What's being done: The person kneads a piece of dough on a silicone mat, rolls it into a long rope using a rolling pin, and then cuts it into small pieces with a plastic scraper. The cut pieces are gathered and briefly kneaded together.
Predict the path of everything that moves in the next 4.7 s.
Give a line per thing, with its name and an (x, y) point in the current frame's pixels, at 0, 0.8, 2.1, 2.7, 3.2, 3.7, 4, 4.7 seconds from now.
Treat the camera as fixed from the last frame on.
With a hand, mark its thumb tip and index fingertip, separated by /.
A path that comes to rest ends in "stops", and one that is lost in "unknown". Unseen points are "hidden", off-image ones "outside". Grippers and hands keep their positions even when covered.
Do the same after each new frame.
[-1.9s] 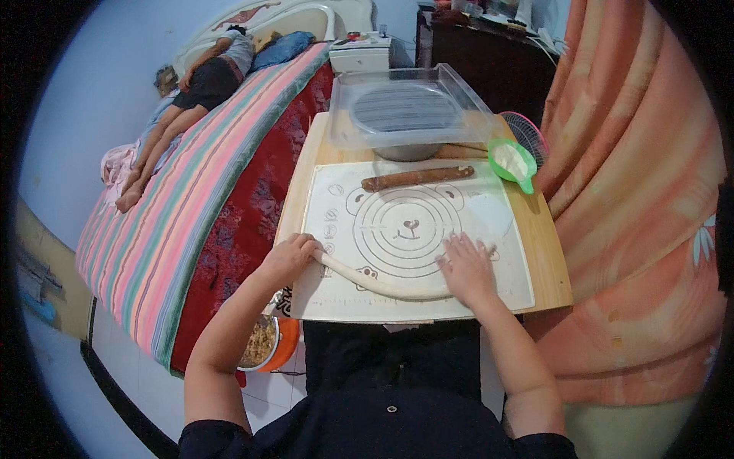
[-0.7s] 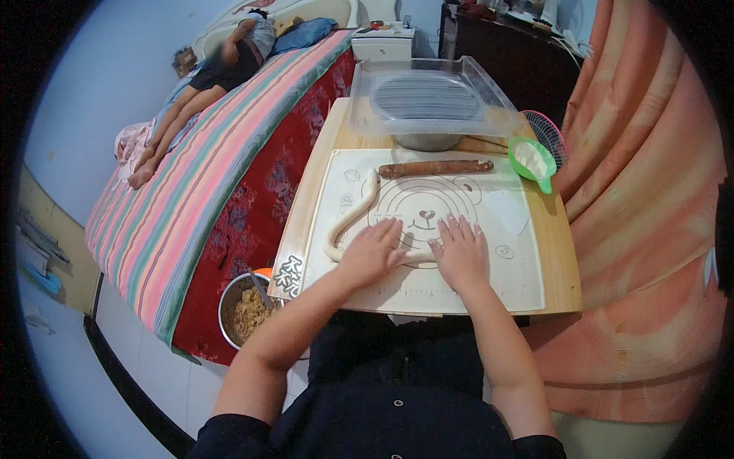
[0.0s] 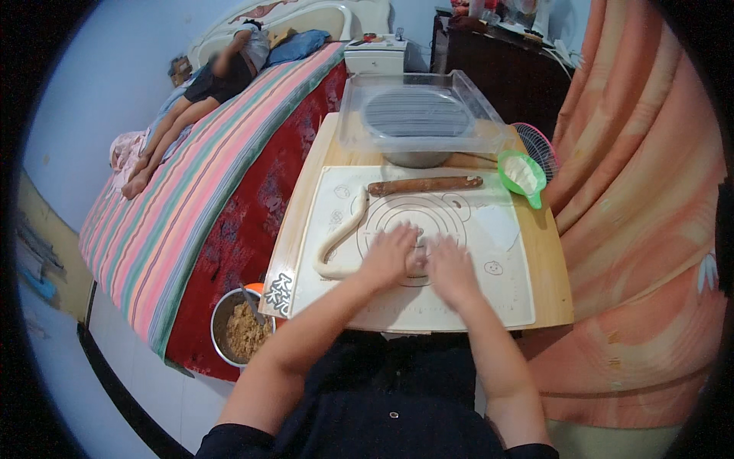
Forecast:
white plastic scraper: (498, 226) (485, 223) (474, 261) (468, 267) (465, 251) (449, 262) (459, 252) (437, 259)
left hand: (419, 255)/(413, 229) (412, 306)/(417, 285) (448, 286)/(449, 272) (448, 287)/(448, 280) (440, 285)/(441, 275) (437, 278)/(434, 269) (426, 281)/(425, 269) (428, 290)/(429, 280)
right hand: (427, 261)/(433, 237) (485, 236)/(500, 212) (477, 264)/(488, 257) (473, 269)/(484, 266) (469, 248)/(480, 245) (456, 259)/(465, 256) (464, 251)/(472, 248) (443, 262)/(453, 257)

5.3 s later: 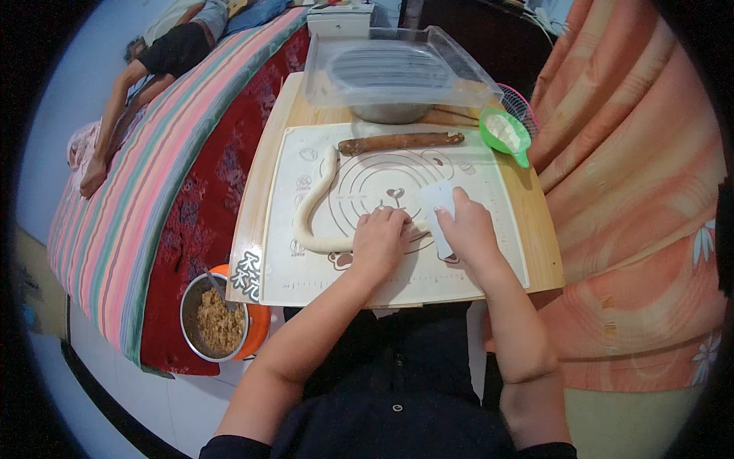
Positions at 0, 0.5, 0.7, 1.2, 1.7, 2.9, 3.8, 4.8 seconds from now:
white dough: (306, 240) (306, 238) (306, 236) (306, 235) (317, 229) (318, 226) (320, 222) (330, 226)
white plastic scraper: (438, 210) (412, 202) (433, 201) (409, 218) (444, 202) (413, 218) (399, 201) (407, 216)
left hand: (409, 231)/(407, 223) (403, 233)/(403, 223) (402, 245)/(400, 234) (400, 252)/(400, 239) (408, 233)/(406, 224) (398, 252)/(396, 241) (386, 230)/(381, 221) (388, 248)/(388, 239)
right hand: (442, 209)/(454, 205) (419, 202)/(427, 194) (435, 201)/(445, 195) (411, 222)/(421, 217) (447, 202)/(458, 198) (416, 223)/(428, 217) (400, 205)/(411, 198) (409, 216)/(421, 208)

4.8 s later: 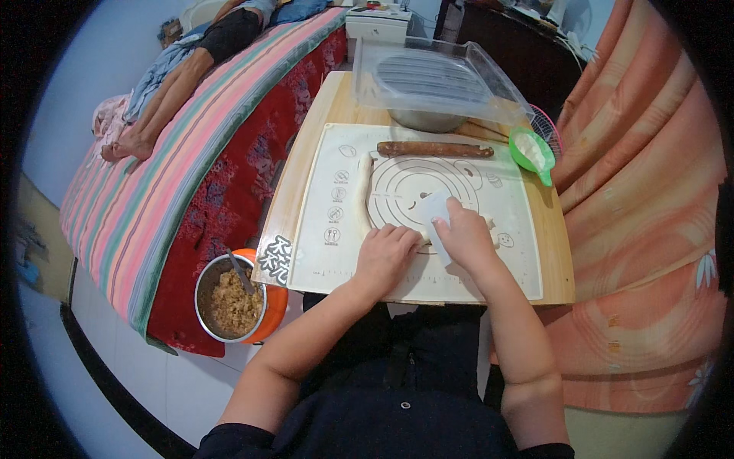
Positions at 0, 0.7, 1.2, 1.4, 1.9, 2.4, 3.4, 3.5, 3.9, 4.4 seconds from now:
white dough: (362, 220) (358, 199) (364, 227) (323, 212) (332, 229) (335, 227) (333, 223) stops
white plastic scraper: (436, 219) (435, 203) (419, 206) (411, 206) (416, 197) (411, 213) (417, 203) (417, 202) (400, 200) (412, 203)
left hand: (415, 247)/(416, 239) (402, 227)/(400, 219) (359, 220)/(354, 213) (376, 236)/(372, 222) (393, 247)/(394, 233) (399, 242)/(396, 234) (392, 234)/(394, 216) (392, 232)/(393, 215) (390, 228)/(387, 217) (386, 241)/(384, 229)
right hand: (437, 220)/(449, 213) (438, 204)/(450, 198) (419, 209)/(430, 203) (416, 210)/(426, 204) (421, 194)/(434, 188) (414, 213)/(427, 207) (421, 203)/(432, 197) (419, 204)/(432, 197) (407, 204)/(414, 198) (413, 204)/(427, 197)

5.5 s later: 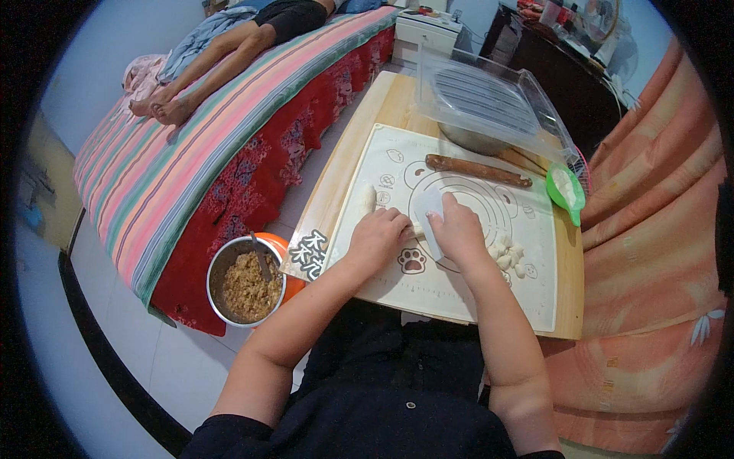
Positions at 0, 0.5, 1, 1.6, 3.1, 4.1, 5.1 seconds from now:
white dough: (369, 203) (390, 236) (342, 238) (338, 234) (340, 243) (379, 238) (389, 253)
white plastic scraper: (429, 215) (415, 207) (442, 213) (408, 215) (409, 222) (380, 211) (399, 229)
left hand: (408, 234)/(405, 227) (390, 248)/(383, 234) (403, 254)/(404, 242) (398, 255)/(399, 241) (395, 252)/(394, 242) (377, 236)/(371, 230) (384, 260)/(384, 251)
right hand: (432, 215)/(443, 209) (418, 209)/(427, 203) (442, 213)/(456, 207) (412, 218)/(423, 213) (414, 224)/(425, 217) (384, 217)/(394, 208) (400, 231)/(413, 224)

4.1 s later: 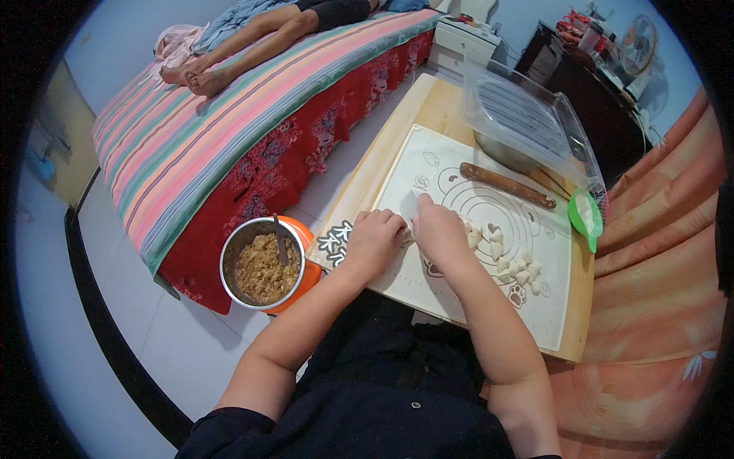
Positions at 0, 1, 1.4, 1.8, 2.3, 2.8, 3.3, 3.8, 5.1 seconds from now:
white dough: (406, 236) (413, 249) (408, 248) (405, 234) (396, 237) (393, 241) (388, 243) (446, 222) (446, 222)
white plastic scraper: (411, 210) (428, 230) (419, 213) (417, 223) (411, 211) (401, 232) (385, 221) (535, 243) (566, 267)
left hand: (405, 234)/(400, 227) (409, 258)/(411, 249) (406, 260)/(406, 244) (398, 241)/(394, 232) (388, 244)/(383, 230) (385, 255)/(380, 244) (384, 256)/(381, 247) (391, 253)/(392, 229) (458, 225)/(466, 207)
right hand: (415, 216)/(425, 208) (429, 232)/(442, 227) (425, 209)/(437, 206) (421, 221)/(436, 217) (412, 206)/(426, 201) (407, 229)/(421, 223) (391, 227)/(402, 219) (540, 236)/(542, 228) (562, 228)/(564, 216)

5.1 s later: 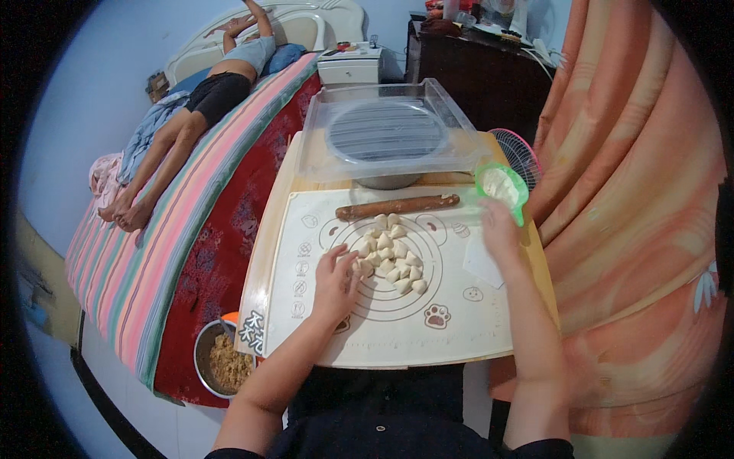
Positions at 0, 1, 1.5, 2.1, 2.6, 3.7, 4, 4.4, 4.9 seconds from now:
white dough: (389, 254) (371, 245) (392, 236) (378, 252) (369, 257) stops
left hand: (358, 272)/(357, 253) (354, 260)/(347, 241) (393, 259)/(386, 231) (376, 302)/(381, 281) (367, 315)/(370, 299) (385, 296)/(388, 284) (386, 308)/(396, 289) (382, 304)/(389, 292) (370, 325)/(376, 302)
right hand: (479, 219)/(478, 204) (374, 265)/(376, 240) (403, 262)/(408, 231) (407, 302)/(404, 274) (396, 312)/(389, 301) (413, 289)/(407, 275) (416, 300)/(410, 287) (410, 308)/(406, 297) (401, 342)/(401, 315)

